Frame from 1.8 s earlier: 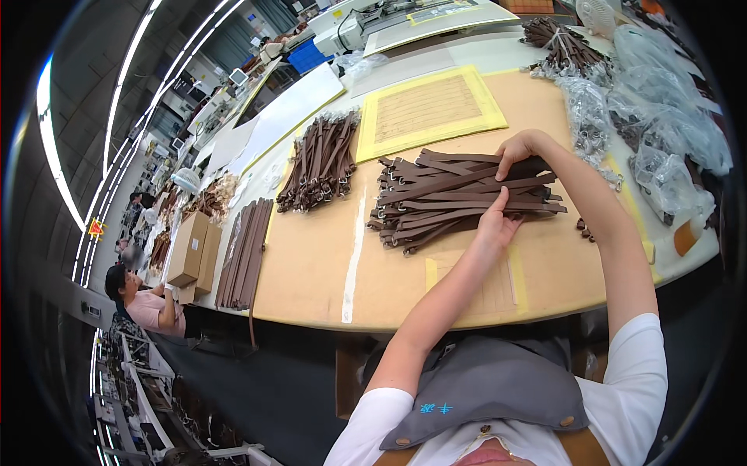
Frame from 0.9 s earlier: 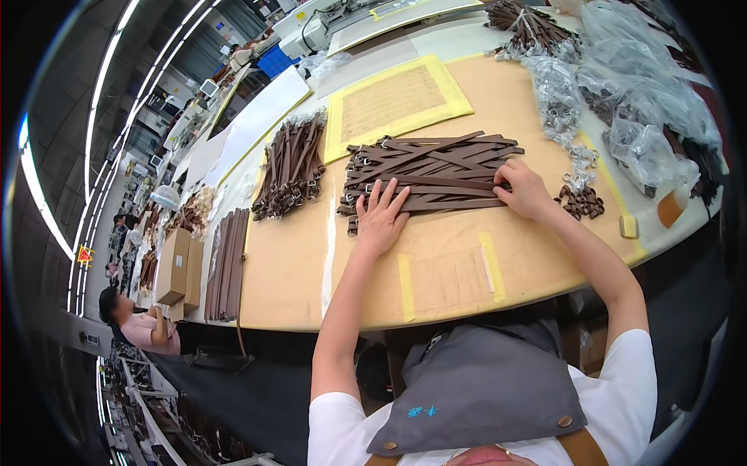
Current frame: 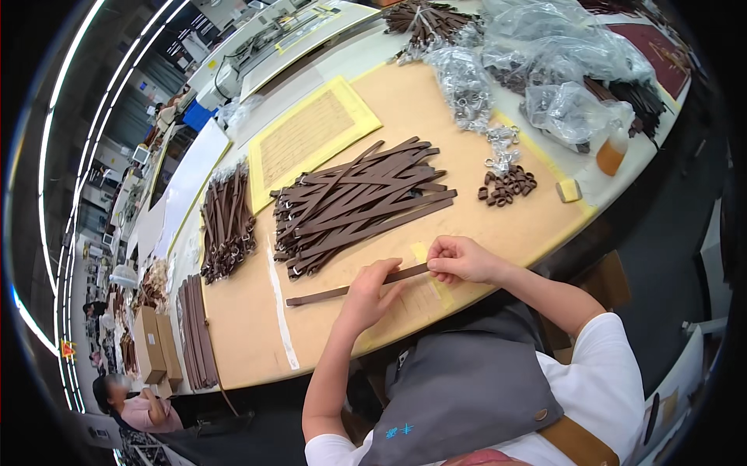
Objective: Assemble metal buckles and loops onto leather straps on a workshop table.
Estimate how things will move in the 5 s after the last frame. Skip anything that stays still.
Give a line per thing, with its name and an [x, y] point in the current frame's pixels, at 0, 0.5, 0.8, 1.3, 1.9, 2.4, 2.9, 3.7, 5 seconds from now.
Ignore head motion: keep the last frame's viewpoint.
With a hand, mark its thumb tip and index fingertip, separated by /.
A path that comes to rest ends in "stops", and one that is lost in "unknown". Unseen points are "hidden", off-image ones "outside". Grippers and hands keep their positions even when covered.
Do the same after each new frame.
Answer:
white tissue wrapper: hidden hidden hidden hidden hidden hidden [549, 185] [508, 218] [499, 183]
left hand: [403, 286]/[398, 264] [421, 258]/[416, 245] [420, 257]/[416, 245] [420, 258]/[416, 246] [422, 257]/[417, 244] [421, 257]/[416, 245] [422, 258]/[418, 245] [464, 252]/[463, 232] [470, 186]/[469, 188]
right hand: [430, 265]/[431, 264] [528, 183]/[528, 178] [576, 106]/[573, 105] [550, 127]/[553, 120] [548, 123]/[546, 103] [554, 96]/[556, 87] [543, 137]/[544, 142] [510, 190]/[514, 188] [553, 169]/[554, 161]

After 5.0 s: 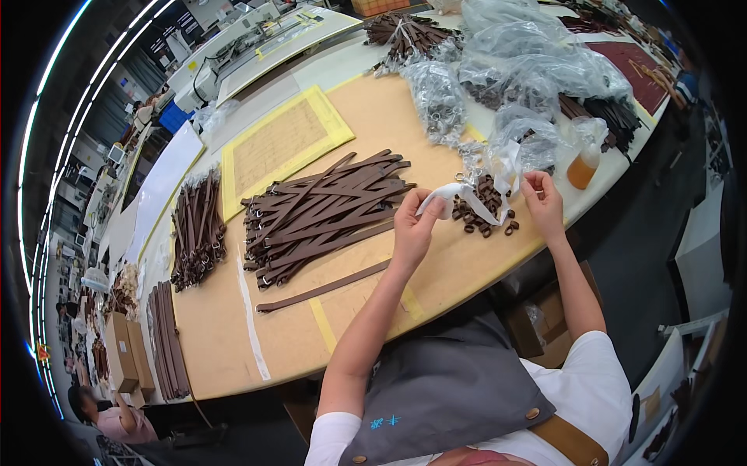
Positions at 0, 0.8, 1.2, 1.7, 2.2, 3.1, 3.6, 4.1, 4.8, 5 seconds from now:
white tissue wrapper: [469, 196] [500, 167] [519, 171] hidden hidden hidden [545, 136] [662, 46] hidden hidden
clear plastic bag of leather loops: [528, 140] [528, 140] [528, 140] [530, 130] [545, 132] [538, 137] [528, 140] stops
left hand: [440, 199]/[440, 201] [494, 168]/[493, 164] [503, 206]/[500, 185] [460, 235]/[458, 217] [447, 254]/[447, 239] [446, 259]/[447, 248] unknown
right hand: [524, 183]/[526, 175] [525, 167]/[520, 157] [531, 150]/[525, 142] [533, 128]/[528, 125] [529, 128]/[532, 127] [520, 125]/[520, 117] [562, 132]/[556, 135] [653, 56]/[652, 51] [578, 74]/[571, 75] [499, 128]/[493, 129]

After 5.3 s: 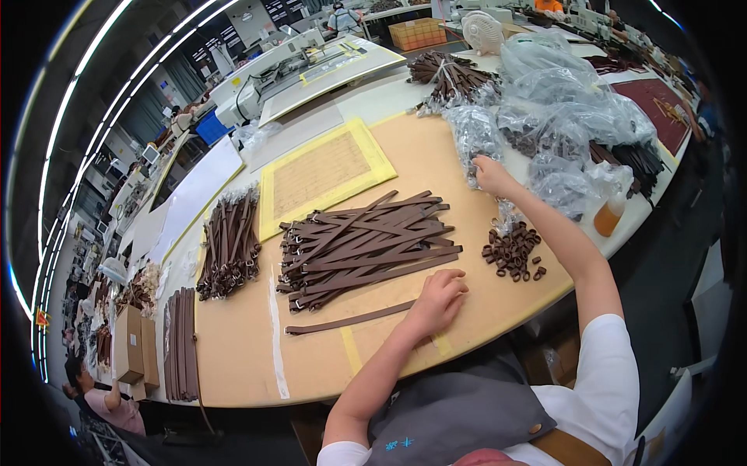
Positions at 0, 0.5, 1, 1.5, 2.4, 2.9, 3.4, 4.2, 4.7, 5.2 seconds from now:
handful of silver clasps: hidden [480, 151] [483, 201] stops
small brown leather loop: hidden hidden hidden hidden hidden hidden [488, 248] [451, 293] hidden hidden
silver swivel clasp: hidden hidden hidden hidden hidden hidden hidden hidden [477, 218] [442, 285]
left hand: [459, 300]/[463, 291] [465, 302]/[466, 293] [465, 302]/[466, 294] [457, 299]/[459, 291] [425, 306]/[422, 291] [423, 305]/[417, 299] [429, 301]/[421, 293] [440, 310]/[436, 292] [425, 299]/[424, 286] [425, 297]/[423, 285]
right hand: [476, 168]/[472, 154] [462, 160]/[472, 142] [473, 191]/[476, 183] [524, 251]/[524, 235] [529, 203]/[536, 186] [510, 252]/[511, 247] [489, 258]/[490, 251] [450, 268]/[454, 269] [479, 214]/[482, 209] [442, 273]/[438, 272]

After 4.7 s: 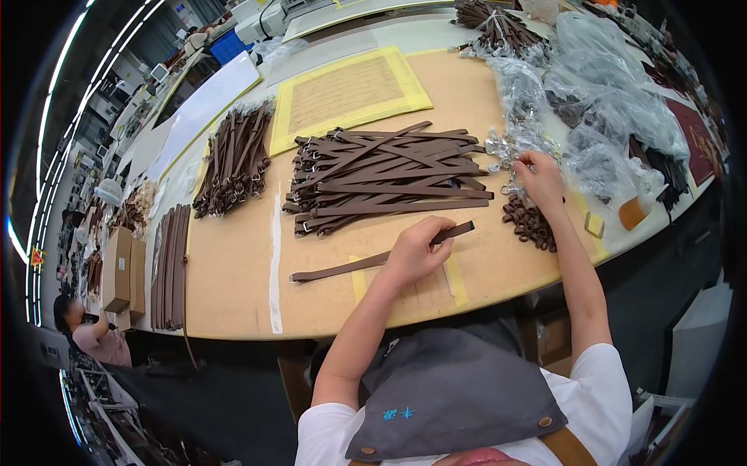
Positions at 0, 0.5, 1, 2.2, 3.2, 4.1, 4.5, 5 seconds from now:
silver swivel clasp: [515, 170] [473, 230] [472, 229] [462, 249] hidden hidden hidden hidden
left hand: [451, 241]/[452, 227] [453, 239]/[451, 225] [453, 237]/[448, 228] [453, 255]/[451, 242] [453, 258]/[452, 244] [456, 260]/[459, 248] [456, 262]/[455, 244] [456, 266]/[455, 253]
right hand: [517, 166]/[520, 163] [476, 216]/[471, 214] [472, 220]/[466, 211] [459, 245]/[462, 251] [459, 248]/[465, 253] [461, 253]/[466, 262] [469, 247]/[466, 262] [458, 256]/[466, 264]

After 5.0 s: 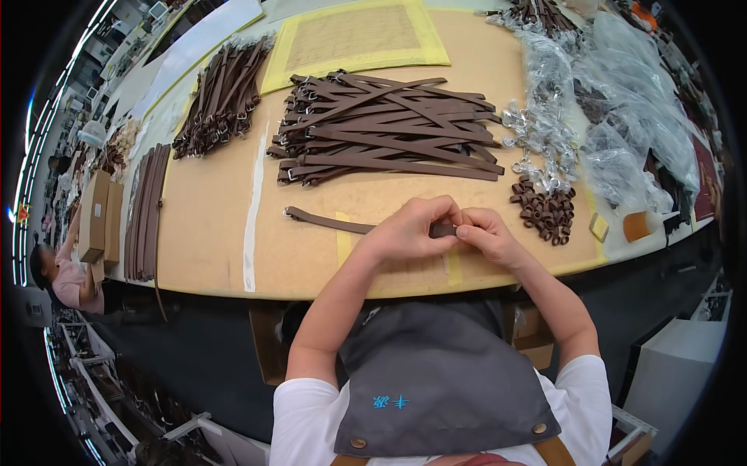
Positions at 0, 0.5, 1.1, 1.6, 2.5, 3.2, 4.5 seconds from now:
brown leather strap with buckle: hidden [393, 171] [389, 200] [388, 195] [385, 197] [384, 198] [351, 190]
small brown leather loop: hidden hidden [521, 196] [496, 195] [494, 212] [484, 208] hidden
left hand: [454, 242]/[455, 226] [443, 200]/[445, 188] [452, 200]/[457, 181] [456, 202]/[458, 188] [454, 211]/[455, 192] [453, 213]/[453, 195] [420, 184]/[416, 169]
right hand: [458, 230]/[465, 240] [456, 199]/[457, 190] [523, 200]/[528, 197] [504, 208]/[501, 202] [499, 218]/[502, 204] [493, 205]/[495, 196] [521, 170]/[522, 161]

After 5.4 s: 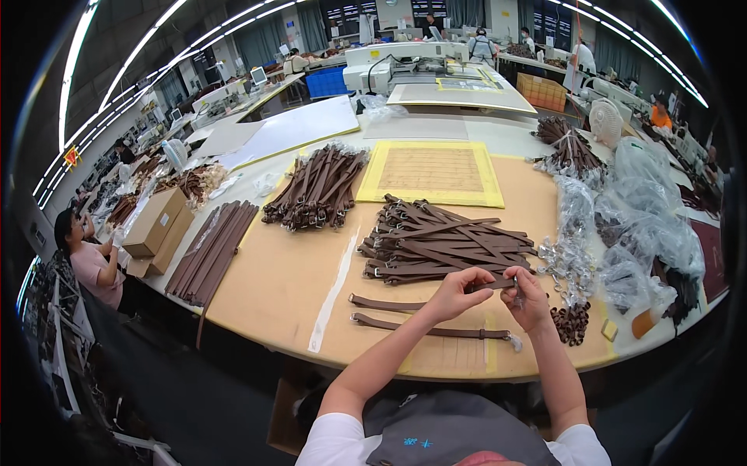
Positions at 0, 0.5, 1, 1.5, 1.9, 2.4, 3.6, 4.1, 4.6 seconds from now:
silver swivel clasp: [517, 289] [524, 282] [506, 284] [490, 291] [496, 307] [493, 312] hidden hidden hidden
left hand: [490, 294]/[490, 282] [497, 292]/[498, 280] [486, 293]/[486, 283] [484, 298]/[484, 288] [483, 308]/[486, 299] [482, 316]/[486, 305] [487, 322]/[486, 311] stops
right hand: [523, 269]/[509, 271] [519, 284]/[504, 264] [507, 289]/[498, 271] [498, 293]/[487, 276] [505, 298]/[493, 295] [495, 311]/[489, 312] [493, 315]/[495, 317] [492, 316]/[495, 318] [493, 317]/[494, 325]

